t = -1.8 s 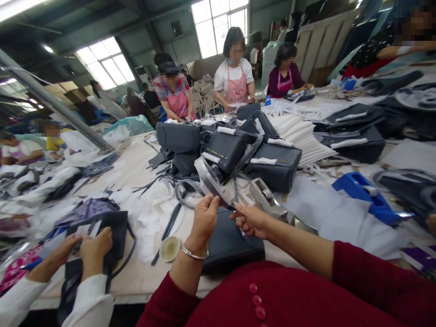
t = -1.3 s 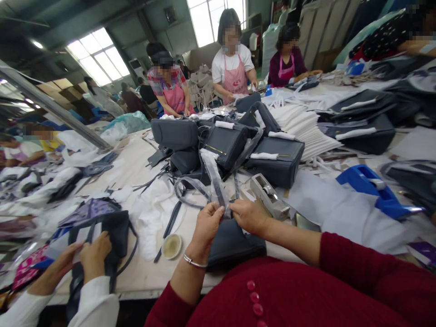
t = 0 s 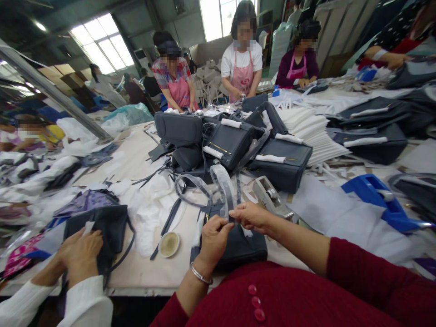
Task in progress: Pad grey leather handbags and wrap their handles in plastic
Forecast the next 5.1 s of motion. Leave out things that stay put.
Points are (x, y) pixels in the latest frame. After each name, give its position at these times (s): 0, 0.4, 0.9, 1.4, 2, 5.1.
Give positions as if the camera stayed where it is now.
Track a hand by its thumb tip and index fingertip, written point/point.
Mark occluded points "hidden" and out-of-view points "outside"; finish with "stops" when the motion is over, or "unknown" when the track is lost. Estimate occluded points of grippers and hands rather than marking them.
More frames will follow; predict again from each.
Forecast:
plastic-wrapped grey strap: (225, 191) (218, 196) (218, 200) (225, 200) (223, 206) hidden
left hand: (231, 224)/(229, 231) (225, 216)/(221, 225) (226, 219)/(224, 227) (230, 223)/(226, 229) (231, 223)/(229, 228) unknown
right hand: (229, 214)/(237, 219) (230, 226)/(235, 229) (229, 226)/(235, 230) (226, 217)/(233, 221) (227, 210)/(233, 214) unknown

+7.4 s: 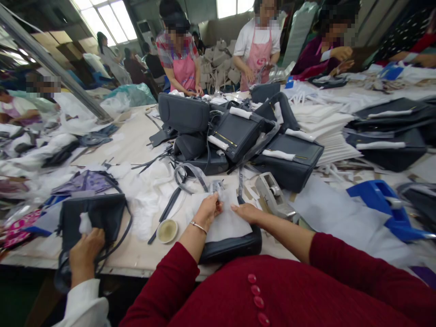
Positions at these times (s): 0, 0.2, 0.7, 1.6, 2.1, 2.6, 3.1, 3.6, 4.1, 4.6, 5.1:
grey leather handbag: (230, 242) (231, 243) (229, 243) (228, 248) (224, 247) (232, 242) (232, 237) (234, 234) (230, 232) (232, 235) (237, 241)
plastic-wrapped grey strap: (217, 191) (216, 189) (212, 191) (207, 189) (214, 192) (219, 198) (218, 197) (218, 196) (216, 197) (220, 199) (220, 206)
white foam sheet: (225, 216) (225, 215) (227, 214) (220, 209) (212, 219) (204, 217) stops
small white wrapping strip: hidden hidden hidden hidden hidden hidden hidden hidden hidden (236, 206) (225, 203)
left hand: (218, 193)/(219, 198) (216, 193)/(217, 198) (214, 194)/(216, 198) (208, 190)/(208, 196) (216, 195)/(217, 203) (226, 209)/(226, 212) (220, 201)/(223, 209) (221, 204)/(223, 212) (219, 203)/(220, 210) (223, 206)/(224, 213) (226, 215)/(231, 224)
right hand: (230, 204)/(236, 215) (242, 200)/(237, 210) (250, 242)/(239, 236) (207, 246)/(203, 236) (217, 232)/(221, 236) unknown

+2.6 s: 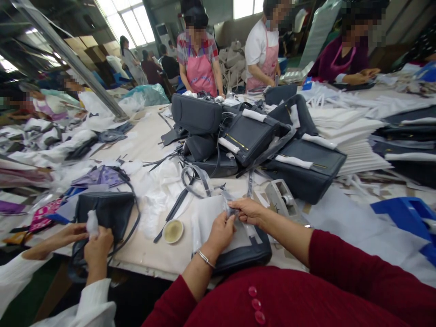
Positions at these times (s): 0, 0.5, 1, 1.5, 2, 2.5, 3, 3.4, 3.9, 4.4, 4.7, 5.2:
grey leather handbag: (240, 253) (240, 247) (242, 243) (238, 241) (240, 244) (245, 252) (226, 251) (241, 244) (241, 242) (239, 244) (241, 248) (242, 252)
plastic-wrapped grey strap: (228, 203) (227, 202) (227, 201) (224, 202) (228, 205) (228, 212) (230, 211) stops
small white wrapping strip: hidden hidden hidden hidden (244, 213) (234, 210) (239, 213) (235, 211) stops
left hand: (235, 216)/(234, 219) (229, 207)/(231, 216) (229, 210)/(230, 219) (227, 209)/(227, 216) (232, 212)/(232, 220) (234, 222)/(239, 232) (241, 225)/(243, 234) stops

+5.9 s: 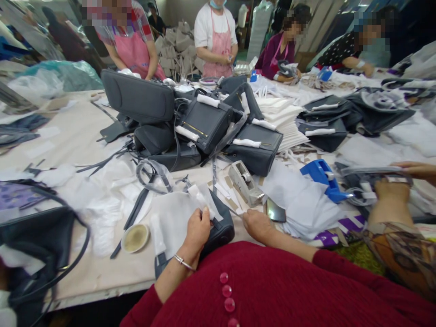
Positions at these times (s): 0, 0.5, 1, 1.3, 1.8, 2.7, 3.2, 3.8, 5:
grey leather handbag: (211, 233) (211, 232) (210, 231) (210, 233) (192, 241) (187, 245) (186, 239) stops
plastic-wrapped grey strap: (193, 195) (194, 197) (192, 196) (191, 199) (190, 200) (192, 202) stops
brown cardboard strip: hidden hidden (232, 193) (216, 204) (208, 201) (197, 217) (201, 213) (206, 210) (205, 199)
left hand: (207, 208)/(209, 218) (207, 208)/(209, 218) (206, 209)/(209, 218) (205, 212)/(209, 218) (206, 214)/(210, 215) (210, 214)/(207, 219) (209, 213)/(210, 228) (208, 213)/(210, 225) (208, 212)/(212, 219)
right hand: (245, 220)/(247, 219) (235, 222)/(236, 217) (238, 198)/(234, 199) (224, 200)/(223, 205) (211, 208)/(210, 213) (207, 215)/(206, 215) (212, 209)/(216, 211) (213, 207)/(213, 210) (200, 203)/(199, 197)

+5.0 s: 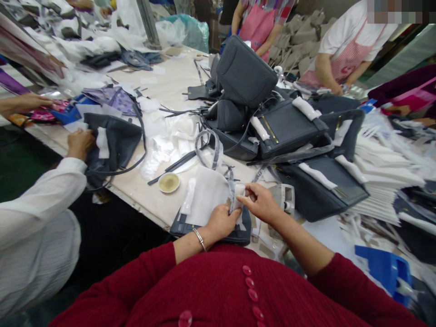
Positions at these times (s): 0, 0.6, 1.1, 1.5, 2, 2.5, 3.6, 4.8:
right hand: (241, 197)/(241, 191) (231, 208)/(232, 211) (244, 196)/(241, 188) (235, 202)/(242, 207) (241, 212)/(238, 209) (237, 208)/(233, 199) (236, 209)/(231, 203) (237, 210)/(230, 203)

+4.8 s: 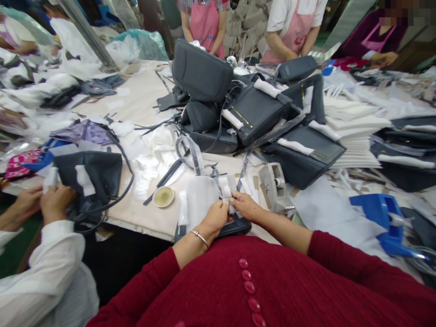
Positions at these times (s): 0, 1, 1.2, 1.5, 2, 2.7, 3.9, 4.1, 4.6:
grey leather handbag: (211, 218) (225, 222) (226, 223) (225, 226) (214, 224) (211, 222) (221, 223) (222, 222) (215, 220)
piece of clear tape: hidden (291, 204) (293, 212) (292, 220) (228, 201) (229, 201) (233, 204) stops
left hand: (232, 200)/(234, 206) (235, 200)/(233, 205) (236, 201)/(234, 207) (236, 201)/(234, 207) (232, 202)/(234, 208) (231, 204)/(233, 206) (239, 206)/(238, 209) (238, 207)/(239, 208) (235, 208)/(235, 209)
right hand: (229, 202)/(222, 198) (293, 201)/(292, 205) (296, 211)/(293, 216) (289, 221)/(290, 227) (231, 203)/(235, 209) (233, 203)/(237, 210) (239, 203)/(240, 203) (240, 203)/(240, 204) (239, 199)/(239, 205)

